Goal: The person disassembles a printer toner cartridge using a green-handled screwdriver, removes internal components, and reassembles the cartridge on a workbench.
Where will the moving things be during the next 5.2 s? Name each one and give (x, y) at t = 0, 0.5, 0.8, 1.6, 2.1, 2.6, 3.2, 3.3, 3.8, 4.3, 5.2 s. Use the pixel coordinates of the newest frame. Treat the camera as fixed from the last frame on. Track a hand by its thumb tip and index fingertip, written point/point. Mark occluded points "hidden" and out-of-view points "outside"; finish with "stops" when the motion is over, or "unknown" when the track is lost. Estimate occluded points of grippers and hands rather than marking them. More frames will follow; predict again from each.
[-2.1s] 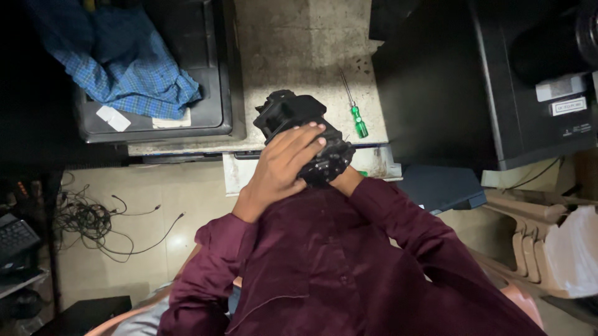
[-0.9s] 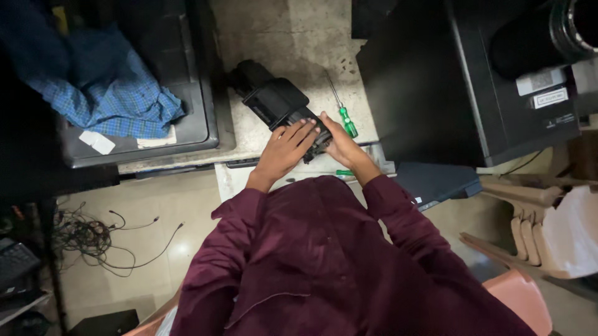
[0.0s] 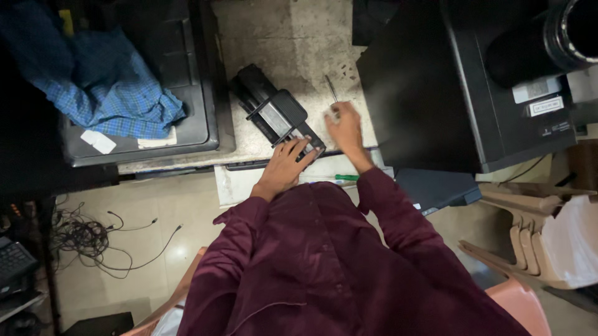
large green-handled screwdriver: (335, 105) (335, 105) (335, 105) (335, 105) (350, 106) (342, 125) (326, 133) (326, 133) (327, 134) (325, 131) (351, 134)
small metal screw: hidden hidden hidden hidden hidden (262, 120) (267, 129) (267, 130) (268, 131) (266, 130) (294, 131)
left hand: (296, 166)/(318, 149) (292, 177)/(304, 152) (289, 177)/(299, 153) (316, 153)/(316, 145) (288, 140)/(290, 133) (261, 125)/(261, 119) (264, 130)/(265, 125) (264, 130)/(264, 125) (266, 134)/(266, 128) (268, 134)/(266, 127) (290, 164)/(313, 145)
right hand: (327, 115)/(332, 106) (347, 74)/(353, 69) (349, 69)/(352, 68) (320, 147)/(318, 148) (351, 132)/(358, 121) (382, 125)/(384, 121) (365, 132)/(365, 128) (365, 133)/(365, 128) (364, 134)/(363, 129) (356, 131)/(359, 122) (380, 132)/(381, 128)

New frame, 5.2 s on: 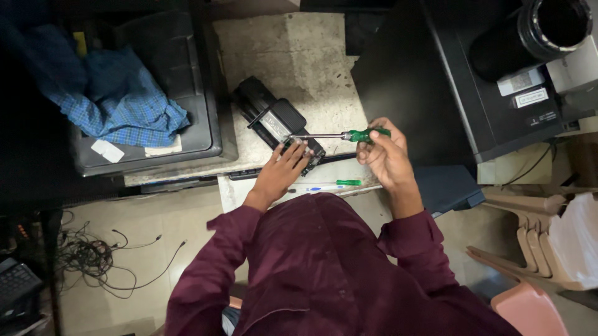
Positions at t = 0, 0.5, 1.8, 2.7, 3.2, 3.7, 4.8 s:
black toner cartridge: (278, 122) (278, 115) (280, 114) (279, 112) (277, 110) stops
large green-handled screwdriver: (344, 135) (357, 141) (352, 137) (303, 152) (294, 151) (297, 149) (292, 145)
small metal screw: (291, 136) (307, 136) (295, 130) hidden hidden hidden hidden
left hand: (289, 171)/(310, 151) (311, 151)/(325, 138) (294, 136)/(281, 96) (289, 135)/(275, 94) (288, 134)/(273, 93) (285, 131)/(269, 91) (284, 131)/(267, 90)
right hand: (372, 132)/(372, 129) (385, 139)/(383, 136) (386, 140)/(401, 128) (336, 159)/(332, 139) (321, 160)/(328, 134) (323, 158)/(336, 137) (319, 144)/(325, 130)

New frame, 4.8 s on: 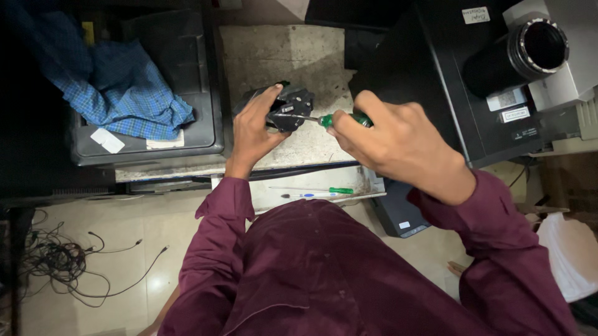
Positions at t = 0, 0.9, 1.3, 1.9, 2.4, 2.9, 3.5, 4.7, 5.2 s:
large green-handled screwdriver: (323, 120) (318, 117) (318, 119) (318, 117) (321, 111) (318, 112) (318, 106) (310, 112) (308, 112)
left hand: (290, 129)/(279, 88) (288, 128)/(276, 87) (287, 125)/(275, 85) (287, 126)/(275, 85) (288, 120)/(274, 78) (288, 120)/(274, 77) (288, 121)/(275, 75) (288, 125)/(274, 83) (286, 121)/(272, 81)
right hand: (334, 133)/(342, 119) (345, 137)/(331, 117) (339, 144)/(339, 120) (342, 139)/(335, 121) (345, 136)/(339, 115) (339, 136)/(334, 114) (337, 132)/(332, 108) (316, 127)/(328, 110) (343, 140)/(316, 125)

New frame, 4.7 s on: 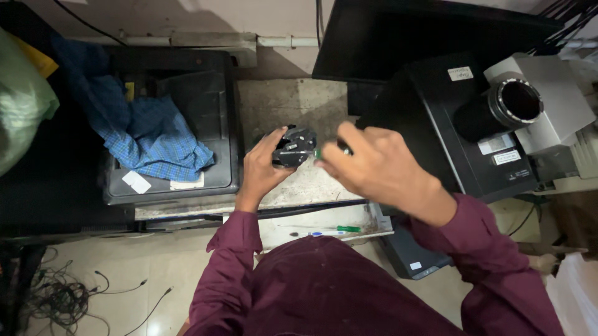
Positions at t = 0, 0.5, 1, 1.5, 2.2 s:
black toner cartridge: (291, 147) (288, 144) (289, 145) (293, 148) (294, 173)
large green-handled screwdriver: (318, 152) (316, 153) (317, 151) (330, 146) (366, 178)
left hand: (296, 163)/(285, 128) (294, 160)/(283, 127) (296, 161)/(283, 128) (295, 167)/(284, 132) (315, 207)/(328, 189)
right hand: (322, 165)/(333, 151) (345, 175)/(323, 163) (339, 166)/(330, 155) (335, 148)/(349, 136) (357, 179)/(357, 176)

